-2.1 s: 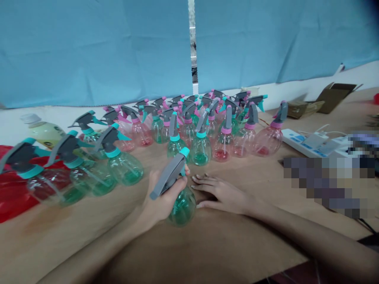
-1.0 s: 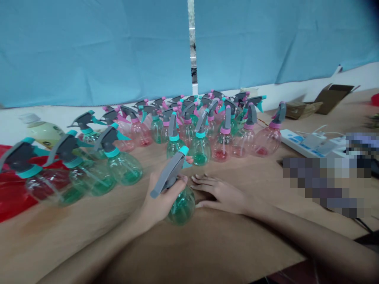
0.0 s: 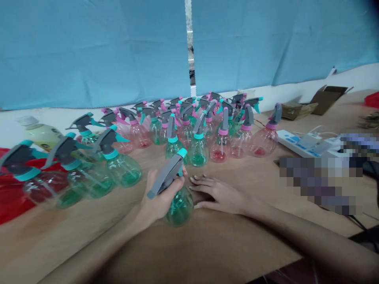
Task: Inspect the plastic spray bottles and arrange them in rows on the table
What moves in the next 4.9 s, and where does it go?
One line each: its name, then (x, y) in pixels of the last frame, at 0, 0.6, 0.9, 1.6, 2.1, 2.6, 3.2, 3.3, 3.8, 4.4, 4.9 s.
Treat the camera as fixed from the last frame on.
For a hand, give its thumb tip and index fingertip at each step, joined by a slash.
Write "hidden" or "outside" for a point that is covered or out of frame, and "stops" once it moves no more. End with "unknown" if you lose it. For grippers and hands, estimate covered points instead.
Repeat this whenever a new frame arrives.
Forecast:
green spray bottle with grey trigger: (176, 195) (177, 191) (169, 191) (149, 167) (147, 158) (148, 155) stops
green spray bottle with grey trigger: (173, 145) (173, 145) (173, 145) (173, 145) (173, 145) (173, 145) (173, 145) (173, 145) (173, 155) (181, 177) (190, 193)
left hand: (182, 176)/(184, 175) (186, 171)/(183, 156) (174, 177)/(170, 156) (152, 223)/(146, 231) (165, 210)/(174, 203) (171, 199)/(173, 202) (170, 201)/(175, 202) (171, 201)/(172, 207) (170, 200)/(172, 203) (164, 199)/(169, 198) (174, 199)/(171, 186)
right hand: (198, 211)/(189, 186) (183, 228)/(184, 180) (156, 221)/(170, 172) (138, 182)/(152, 157) (139, 172)/(150, 147) (164, 173)/(172, 158) (169, 153)/(181, 137) (167, 153)/(180, 137) (164, 161)/(180, 147) (172, 187)/(192, 169) (179, 206)/(200, 184)

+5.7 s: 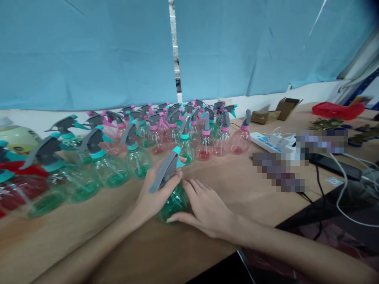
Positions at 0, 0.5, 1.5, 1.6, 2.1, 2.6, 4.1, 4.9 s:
green spray bottle with grey trigger: (172, 193) (174, 184) (172, 175) (172, 174) (173, 173) (172, 173) (172, 177) (171, 178)
left hand: (181, 172)/(184, 161) (179, 169)/(185, 158) (177, 170)/(183, 162) (177, 170)/(183, 162) (179, 169)/(184, 160) (178, 169)/(184, 159) (176, 171)/(181, 170) (179, 169)/(181, 165)
right hand: (168, 220)/(178, 182) (193, 200)/(188, 182) (190, 183)/(183, 177) stops

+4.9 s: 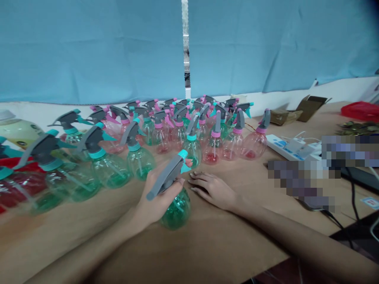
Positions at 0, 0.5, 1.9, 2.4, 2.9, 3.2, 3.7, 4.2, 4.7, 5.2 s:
left hand: (183, 178)/(186, 173) (182, 179)/(189, 171) (181, 178)/(185, 178) (184, 177)/(188, 170) (186, 174)/(187, 165) (186, 175)/(188, 171) (186, 175)/(189, 164) (186, 176)/(189, 169) (182, 176)/(186, 177) (185, 174)/(190, 163)

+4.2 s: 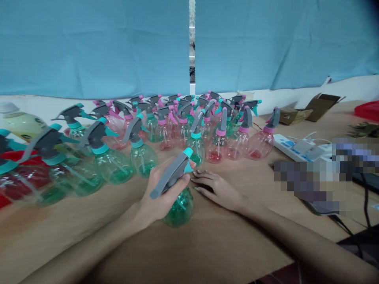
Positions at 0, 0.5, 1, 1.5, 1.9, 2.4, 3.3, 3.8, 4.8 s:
green spray bottle with grey trigger: (175, 195) (174, 197) (175, 196) (175, 195) (176, 196) (177, 195) (179, 195) (178, 197) (170, 166)
left hand: (190, 175)/(193, 168) (186, 175)/(189, 177) (188, 173)/(194, 162) (188, 175)/(191, 160) (189, 174)/(192, 160) (187, 170)/(192, 164) (186, 169)/(193, 164) (186, 166)/(189, 163) (158, 171)/(155, 156)
right hand: (198, 190)/(191, 185) (198, 190)/(191, 184) (198, 190)/(191, 184) (198, 190)/(191, 183) (198, 190)/(191, 183) (198, 190)/(190, 184) (198, 191)/(191, 184) (202, 192)/(193, 181) (166, 177)/(176, 157)

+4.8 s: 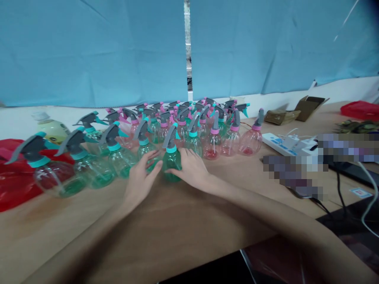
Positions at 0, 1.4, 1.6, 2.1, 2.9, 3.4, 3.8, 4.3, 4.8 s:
green spray bottle with grey trigger: (172, 158) (170, 145) stops
green spray bottle with grey trigger: (193, 141) (193, 141) (193, 141) (193, 142) (197, 155) (198, 174) (194, 174) (189, 168) (187, 166)
left hand: (163, 162)/(159, 151) (158, 181)/(159, 179) (158, 181)/(159, 179) (159, 181)/(160, 180) (163, 180)/(163, 181) (207, 162)/(202, 144) (200, 158)/(203, 146) (195, 154)/(199, 146) (192, 153)/(197, 145)
right hand: (169, 168)/(177, 152) (187, 151)/(188, 140) (199, 144)/(200, 140) (188, 144)/(200, 130) (190, 159)/(201, 146) (189, 184)/(199, 162) (185, 192)/(194, 163) (211, 175)/(208, 168) (202, 173)/(198, 165)

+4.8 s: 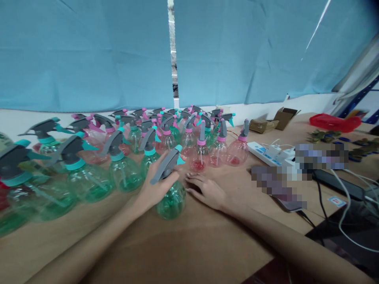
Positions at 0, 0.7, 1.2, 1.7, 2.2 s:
right hand: (189, 191)/(185, 181) (190, 195)/(185, 181) (190, 195)/(187, 182) (192, 190)/(192, 185) (191, 191)/(191, 182)

